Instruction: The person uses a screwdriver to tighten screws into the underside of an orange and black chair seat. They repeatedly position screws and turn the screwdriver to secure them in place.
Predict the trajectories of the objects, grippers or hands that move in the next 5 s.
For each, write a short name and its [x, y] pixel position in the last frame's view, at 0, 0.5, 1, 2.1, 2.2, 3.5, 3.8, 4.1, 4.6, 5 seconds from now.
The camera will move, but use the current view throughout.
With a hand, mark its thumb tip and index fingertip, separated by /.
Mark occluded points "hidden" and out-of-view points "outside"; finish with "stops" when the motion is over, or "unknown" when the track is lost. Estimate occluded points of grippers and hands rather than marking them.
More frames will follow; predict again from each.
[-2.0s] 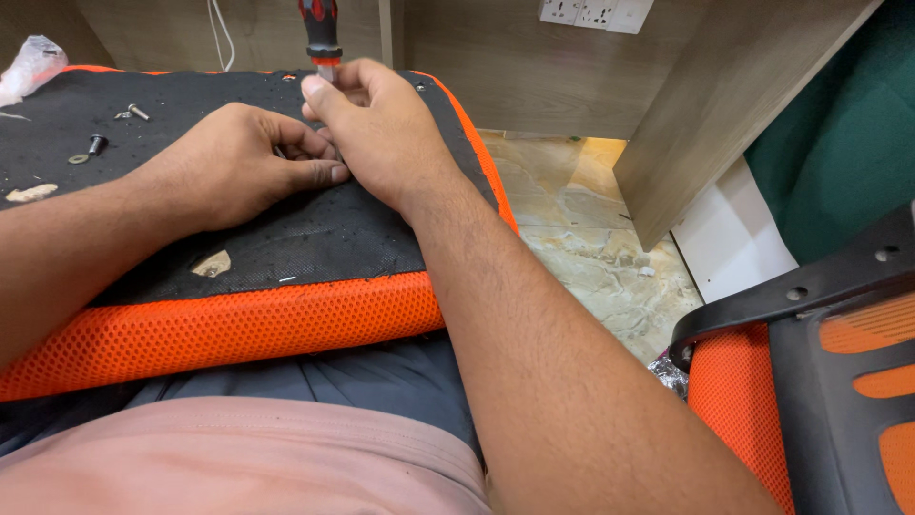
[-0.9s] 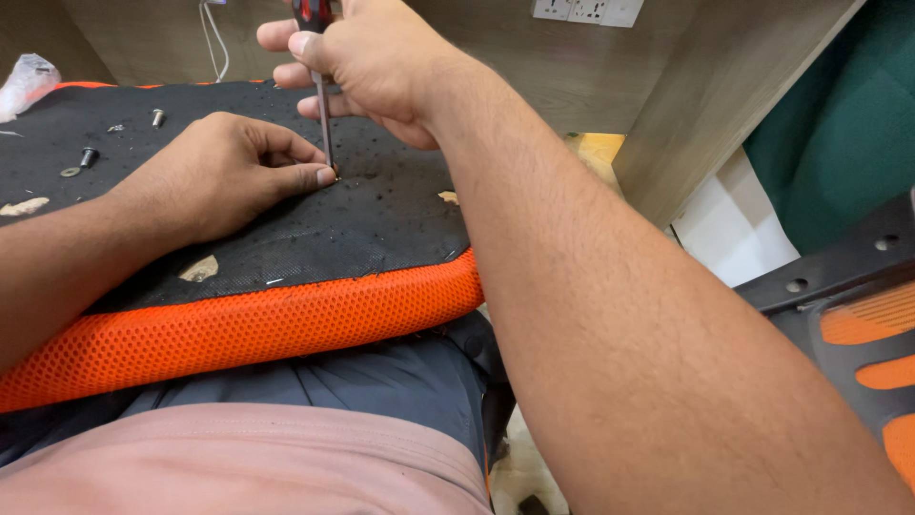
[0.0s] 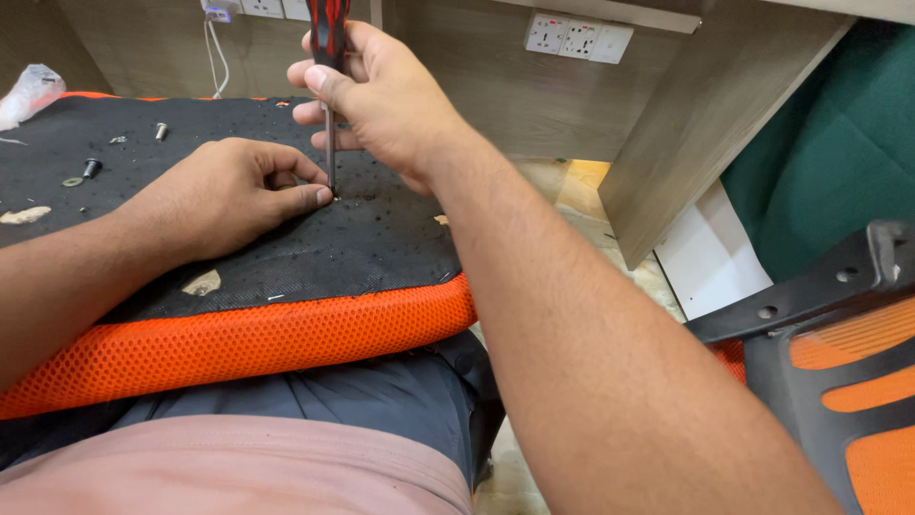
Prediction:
red and black screwdriver: [327, 60] [333, 68] [341, 72] [387, 94] [387, 97] outside outside [326, 79] [321, 43] [343, 5]
left hand: [328, 200]/[316, 200] [325, 200]/[315, 198] [323, 202]/[316, 197] [322, 204]/[319, 198] [322, 205]/[319, 201] [306, 217]/[321, 197] stops
right hand: [312, 70]/[306, 39] [306, 67]/[325, 41] [319, 79]/[319, 50] outside/[392, 40] outside/[393, 44] outside/[290, 28] outside/[300, 40] outside/[282, 1] outside/[293, 29] outside/[306, 40]

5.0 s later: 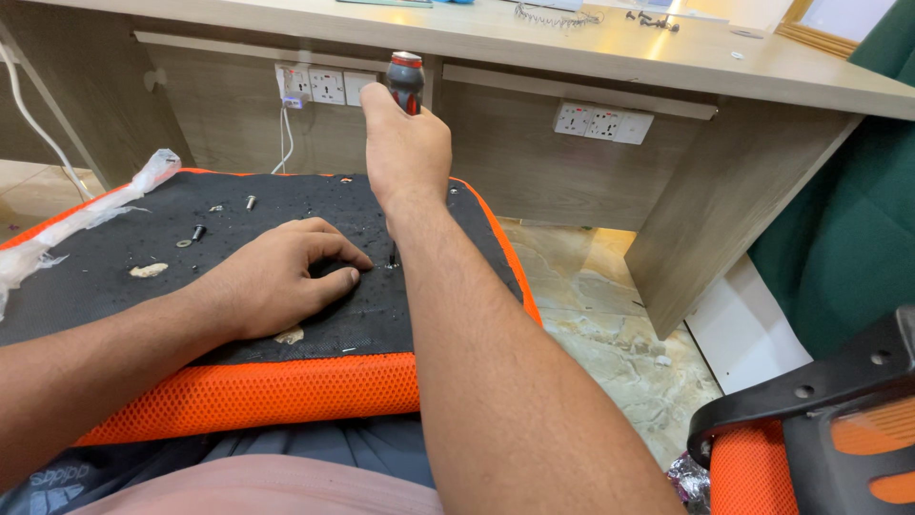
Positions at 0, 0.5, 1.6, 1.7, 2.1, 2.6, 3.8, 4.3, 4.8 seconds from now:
red and black screwdriver: [406, 109] [395, 164] [386, 160] [385, 160] [412, 116] [386, 155] [408, 165] [387, 162] [442, 104]
right hand: [371, 94]/[374, 134] [336, 72]/[369, 111] [321, 107]/[368, 138] [330, 111]/[369, 143] [385, 110]/[380, 144] [333, 155]/[360, 172] [360, 118]/[378, 154] [336, 89]/[368, 130] [416, 87]/[405, 124]

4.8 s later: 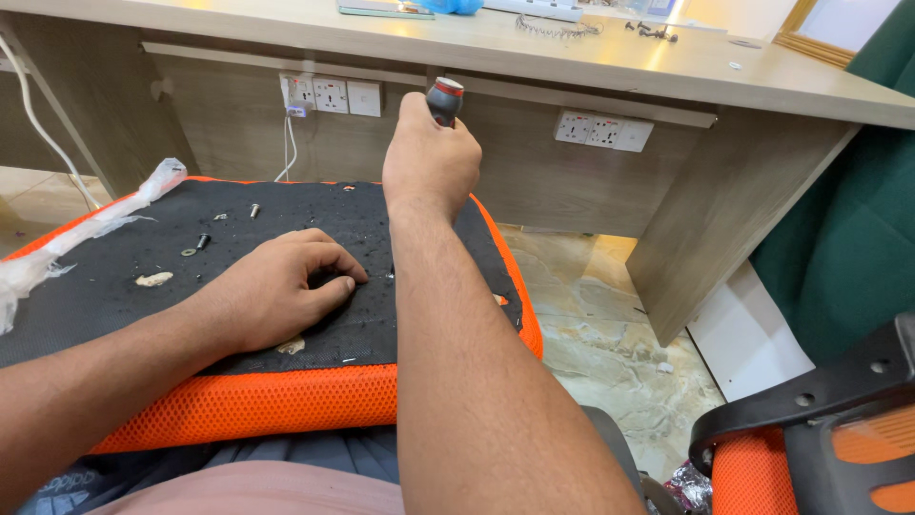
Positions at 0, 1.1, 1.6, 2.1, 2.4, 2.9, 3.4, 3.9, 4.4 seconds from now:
red and black screwdriver: [442, 117] [438, 195] [478, 236] [449, 233] [423, 252] [392, 250] [358, 268] [355, 286] [364, 278]
orange and black chair seat: [286, 289] [286, 289] [286, 289] [286, 289] [286, 289] [324, 297] [367, 324] stops
short black screw: [203, 240] [203, 240] [203, 240] [203, 240] [203, 240] [203, 240] [203, 240] [251, 254] [290, 265]
left hand: [353, 288]/[359, 279] [352, 292]/[358, 285] [358, 302]/[387, 274] [273, 267]/[286, 241] [179, 244]/[164, 208] [214, 261]/[190, 231] [280, 279]/[297, 244] [278, 269]/[285, 257] [268, 260]/[275, 250]
right hand: [417, 102]/[406, 137] [448, 118]/[439, 143] [521, 185]/[516, 201] [510, 159]/[473, 183] [451, 171]/[437, 199] [394, 206]/[397, 223] [350, 220]/[389, 197] [338, 237]/[376, 212] [346, 229]/[388, 200]

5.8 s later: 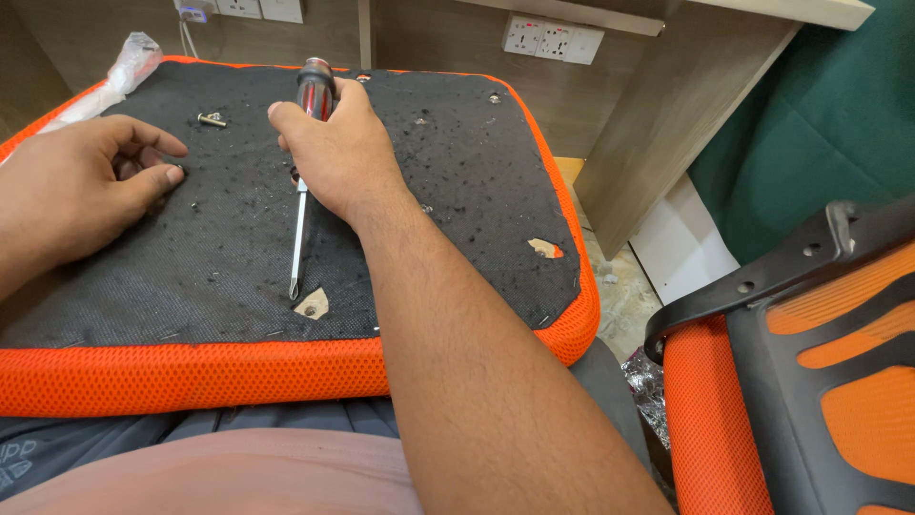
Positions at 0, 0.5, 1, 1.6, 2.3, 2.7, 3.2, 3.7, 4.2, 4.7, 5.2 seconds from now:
red and black screwdriver: [305, 172] [302, 177] [303, 174] [312, 170] [306, 188] [311, 189] [306, 188] [317, 239] [307, 283] stops
short black screw: [179, 167] hidden hidden [153, 155] hidden hidden hidden [185, 174] [190, 180] [193, 179] [184, 176]
left hand: [176, 178]/[173, 160] [164, 163]/[166, 158] [148, 154]/[145, 145] [147, 163]/[150, 150] [143, 171]/[146, 156] [137, 177]/[127, 163] [157, 172]/[137, 173] [175, 184]/[163, 173] [172, 184]/[179, 168] stops
right hand: [277, 117]/[320, 96] [273, 117]/[307, 103] [274, 118]/[318, 98] [284, 105]/[309, 105] [262, 126]/[286, 120] [262, 123]/[290, 116] [258, 126]/[291, 109] [302, 177]/[309, 92] [204, 191]/[205, 170] [191, 190]/[210, 184] [185, 186]/[218, 204]

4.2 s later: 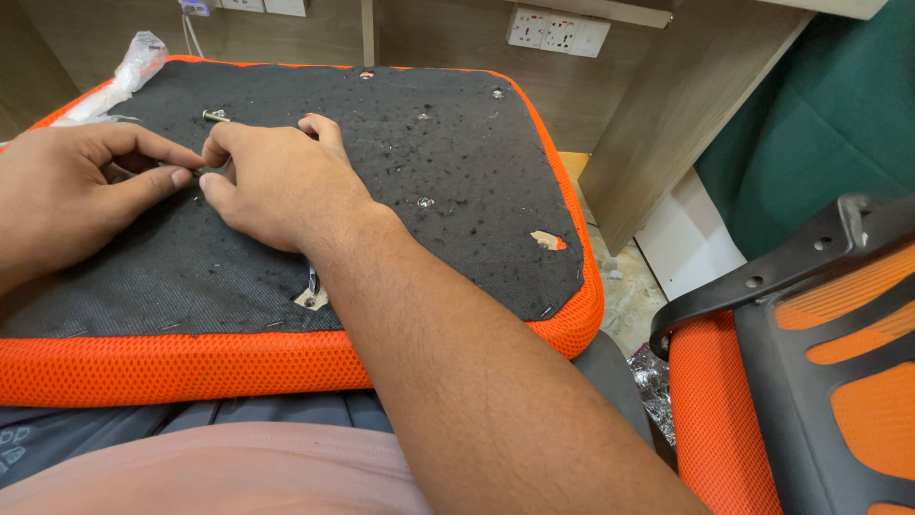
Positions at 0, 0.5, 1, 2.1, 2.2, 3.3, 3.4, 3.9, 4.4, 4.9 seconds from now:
short black screw: [196, 172] [199, 170] [190, 169] [181, 166] [182, 168] [193, 165] [194, 165] [193, 175] [167, 168] hidden
flat metal washer: hidden hidden [193, 170] [187, 166] [188, 168] [197, 165] [198, 165] [196, 175] [176, 163] hidden
left hand: [180, 180]/[187, 164] [181, 180]/[187, 165] [180, 177]/[190, 159] [168, 160]/[181, 145] [168, 161]/[181, 146] [172, 166]/[191, 159] [172, 166]/[189, 158] [171, 178]/[187, 150] [154, 154]/[177, 139] [140, 217]/[151, 198]
right hand: [211, 185]/[212, 165] [198, 185]/[217, 179] [192, 181]/[225, 199] [180, 179]/[211, 188] [182, 181]/[214, 189] [184, 181]/[177, 162] [188, 181]/[183, 165] [179, 193]/[185, 171] [170, 181]/[181, 160] [183, 192]/[178, 183]

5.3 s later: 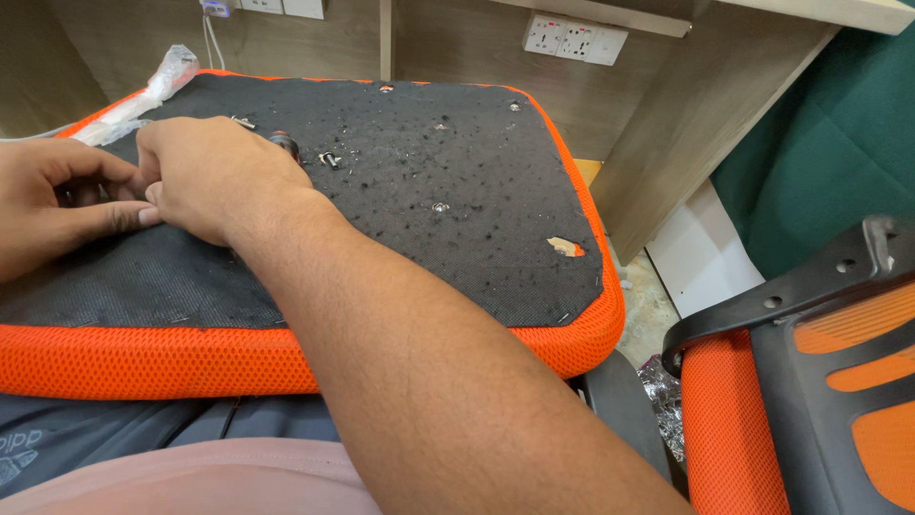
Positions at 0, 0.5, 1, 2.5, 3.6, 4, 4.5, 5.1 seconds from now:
red and black screwdriver: [283, 146] [283, 146] [283, 146] [245, 104] [226, 81] [112, 41] [139, 71] [123, 77]
left hand: [152, 220]/[151, 196] [152, 209]/[146, 195] [151, 210]/[148, 195] [162, 196]/[157, 190] [162, 197]/[157, 184] [168, 201]/[150, 197] [160, 205]/[135, 186] [153, 201]/[113, 152]
right hand: [159, 200]/[163, 190] [161, 195]/[165, 189] [163, 196]/[159, 193] [222, 113]/[256, 88] [218, 125]/[222, 120] [109, 88]/[109, 78] [131, 122]/[142, 107] [126, 129]/[139, 107]

